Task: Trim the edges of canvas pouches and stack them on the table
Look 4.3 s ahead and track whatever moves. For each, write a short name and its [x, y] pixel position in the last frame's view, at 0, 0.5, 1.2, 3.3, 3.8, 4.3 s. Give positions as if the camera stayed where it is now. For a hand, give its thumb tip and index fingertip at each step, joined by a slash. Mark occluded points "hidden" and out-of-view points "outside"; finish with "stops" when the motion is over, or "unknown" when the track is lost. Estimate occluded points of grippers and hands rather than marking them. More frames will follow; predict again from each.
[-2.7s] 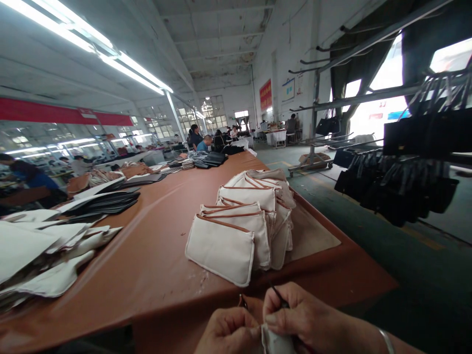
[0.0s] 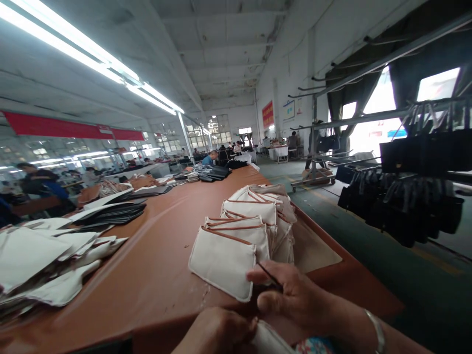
cream canvas pouch with brown trim: [267, 341] [261, 347] outside [252, 335] [205, 306] [229, 171]
thin dark trimming tool: [270, 277] [270, 292] [269, 313] [278, 318] hidden hidden

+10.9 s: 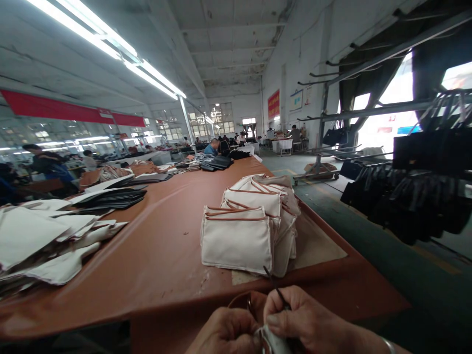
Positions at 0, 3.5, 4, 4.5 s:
cream canvas pouch with brown trim: [267, 336] [236, 226] [231, 233] [231, 233]
cream canvas pouch with brown trim: [236, 243] hidden [246, 314] [242, 334]
thin dark trimming tool: [279, 292] hidden [239, 268] [265, 295]
right hand: [267, 328]/[275, 331] [243, 215]/[244, 215] [225, 298]/[214, 290] [255, 342]/[253, 327]

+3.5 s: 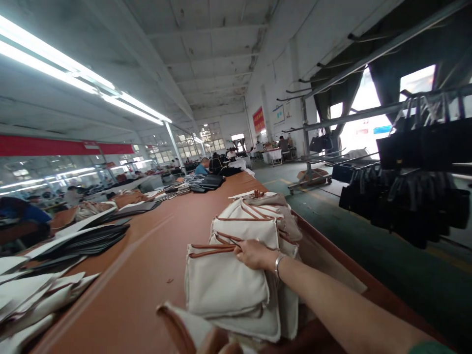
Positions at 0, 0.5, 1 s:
cream canvas pouch with brown trim: [225, 280] [210, 315] [210, 315]
right hand: [233, 258]/[235, 256] outside outside

